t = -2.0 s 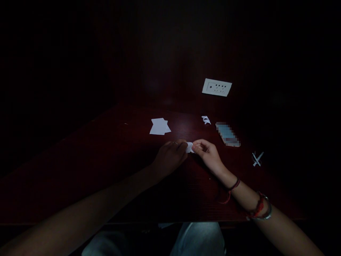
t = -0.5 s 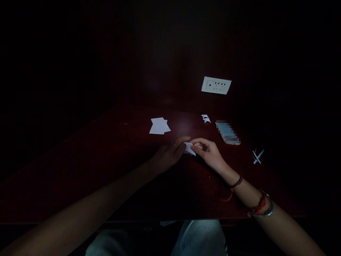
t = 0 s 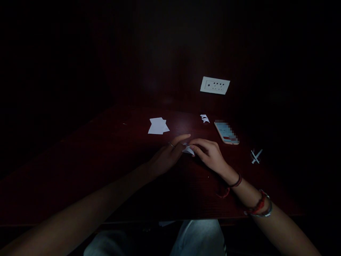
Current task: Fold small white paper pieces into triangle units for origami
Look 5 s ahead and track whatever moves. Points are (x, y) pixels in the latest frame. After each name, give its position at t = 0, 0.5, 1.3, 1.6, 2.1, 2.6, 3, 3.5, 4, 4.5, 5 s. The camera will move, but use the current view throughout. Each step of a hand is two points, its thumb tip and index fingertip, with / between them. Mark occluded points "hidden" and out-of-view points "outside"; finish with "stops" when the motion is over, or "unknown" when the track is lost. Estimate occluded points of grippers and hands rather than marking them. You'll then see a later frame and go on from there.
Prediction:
small folded white origami paper: (189, 149) (189, 149) (189, 152) (189, 153) (188, 153) (187, 155) (187, 157) stops
left hand: (182, 150)/(189, 142) (187, 154)/(188, 149) (186, 149)/(188, 150) (186, 148)/(187, 150) (185, 151)/(185, 146) (186, 156)/(185, 153) (185, 151)/(186, 156) (181, 153)/(183, 151) (179, 166)/(189, 161) (177, 164)/(190, 161) (172, 164)/(187, 162)
right hand: (193, 147)/(187, 147) (192, 148)/(190, 146) (191, 149)/(189, 151) (193, 147)/(194, 153) (192, 146)/(194, 153) (189, 153)/(189, 153) (187, 153)/(188, 155) (191, 157)/(188, 152) (194, 160)/(188, 159) stops

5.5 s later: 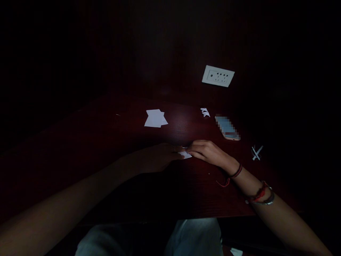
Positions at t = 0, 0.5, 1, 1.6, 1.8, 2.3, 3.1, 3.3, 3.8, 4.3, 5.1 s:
right hand: (191, 154)/(187, 155) (189, 147)/(189, 150) (189, 146)/(189, 149) (193, 153)/(184, 154) (193, 155)/(184, 156) (193, 155)/(187, 155) (195, 149)/(187, 145) (193, 149)/(187, 139) (190, 148)/(187, 136) (188, 148)/(187, 134) (195, 154)/(186, 146)

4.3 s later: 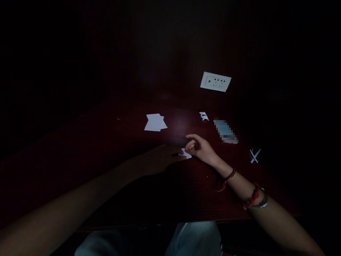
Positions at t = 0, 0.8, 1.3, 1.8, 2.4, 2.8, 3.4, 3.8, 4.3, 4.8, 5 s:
right hand: (187, 152)/(186, 138) (193, 157)/(185, 149) (193, 157)/(184, 147) (200, 155)/(193, 145) (192, 156)/(185, 143) (192, 155)/(184, 145) (190, 150)/(184, 142) (190, 150)/(185, 143) (189, 149)/(185, 141) (191, 157)/(182, 147) (192, 159)/(184, 150)

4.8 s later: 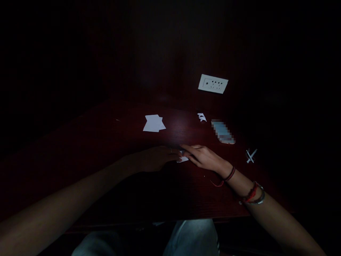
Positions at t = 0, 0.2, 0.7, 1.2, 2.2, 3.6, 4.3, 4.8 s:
right hand: (188, 156)/(180, 146) (189, 158)/(181, 149) (191, 154)/(185, 136) (185, 152)/(184, 136) (189, 157)/(182, 141) (193, 160)/(184, 148) (191, 158)/(184, 142) (191, 154)/(185, 144)

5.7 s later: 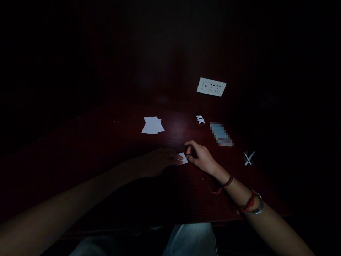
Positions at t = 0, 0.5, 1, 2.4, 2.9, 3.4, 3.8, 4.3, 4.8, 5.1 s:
left hand: (165, 164)/(184, 164) (163, 164)/(184, 164) (164, 166)/(183, 162) (166, 169)/(183, 165) (166, 168)/(180, 163) (169, 162)/(182, 158) (168, 163)/(180, 162) (171, 168)/(182, 164) stops
right hand: (190, 157)/(184, 147) (193, 159)/(180, 151) (190, 159)/(184, 142) (188, 167)/(179, 149) (189, 166)/(179, 149) (189, 162)/(184, 141) (190, 160)/(186, 138) (186, 161)/(182, 140) (187, 160)/(185, 138) (185, 159)/(183, 140)

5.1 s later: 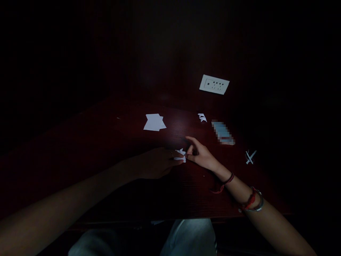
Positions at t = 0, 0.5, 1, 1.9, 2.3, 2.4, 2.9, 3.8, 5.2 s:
small folded white origami paper: (181, 156) (181, 156) (181, 157) (181, 155) (181, 155) (181, 155) (181, 156) (181, 156) (179, 163)
left hand: (171, 167)/(186, 162) (170, 168)/(186, 162) (168, 165)/(186, 163) (169, 164)/(183, 157) (172, 163)/(184, 158) (172, 163)/(184, 158) (172, 162)/(184, 157) (169, 162)/(183, 159) (175, 151)/(179, 142)
right hand: (187, 156)/(185, 138) (189, 156)/(187, 138) (192, 159)/(181, 148) (189, 157)/(187, 136) (189, 156)/(186, 137) (189, 157)/(184, 139) (188, 159)/(180, 148) (192, 161)/(184, 146) (188, 155)/(187, 138)

